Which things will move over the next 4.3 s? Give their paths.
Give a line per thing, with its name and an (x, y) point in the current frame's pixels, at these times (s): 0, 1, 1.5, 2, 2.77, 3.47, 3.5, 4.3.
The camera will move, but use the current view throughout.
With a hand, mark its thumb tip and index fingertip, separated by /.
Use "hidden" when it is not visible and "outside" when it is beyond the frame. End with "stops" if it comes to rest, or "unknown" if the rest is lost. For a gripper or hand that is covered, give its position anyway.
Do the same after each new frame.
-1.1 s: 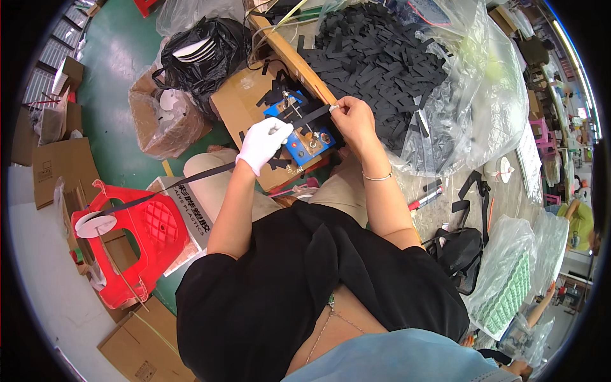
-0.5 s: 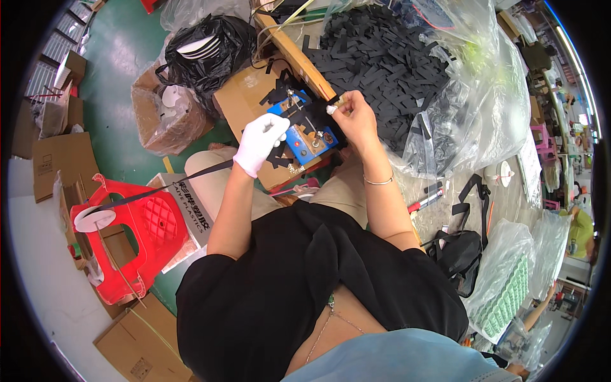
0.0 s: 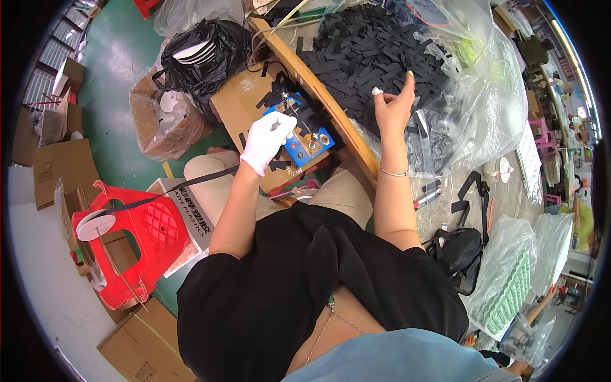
long black ribbon: (210, 177) (213, 178) (209, 175) (210, 174) (216, 166) (211, 173) (210, 173) (198, 199)
left hand: (294, 122)/(294, 126) (299, 124)/(298, 127) (290, 127)/(288, 132) (288, 129)/(283, 135) (302, 120)/(301, 125) (286, 131)/(284, 137) (285, 130)/(283, 137) (258, 166)/(258, 174)
right hand: (381, 90)/(406, 76) (330, 113)/(330, 111) (335, 112)/(336, 113) (333, 111)/(335, 113) (323, 113)/(325, 114) (332, 112)/(335, 113) (331, 112)/(335, 113) (330, 101)/(332, 98)

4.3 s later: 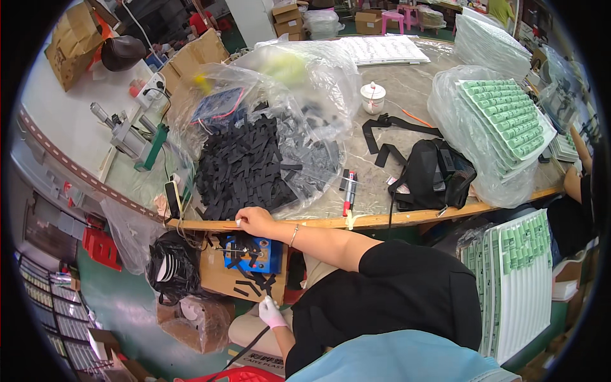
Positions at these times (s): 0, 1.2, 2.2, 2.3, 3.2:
left hand: (263, 296)/(269, 300) (272, 296)/(275, 296) (270, 292)/(273, 291) (278, 289)/(281, 288) outside
right hand: (240, 223)/(240, 220) (306, 245)/(303, 244) (305, 242)/(303, 238) (300, 256)/(292, 253) (301, 289)/(297, 292)

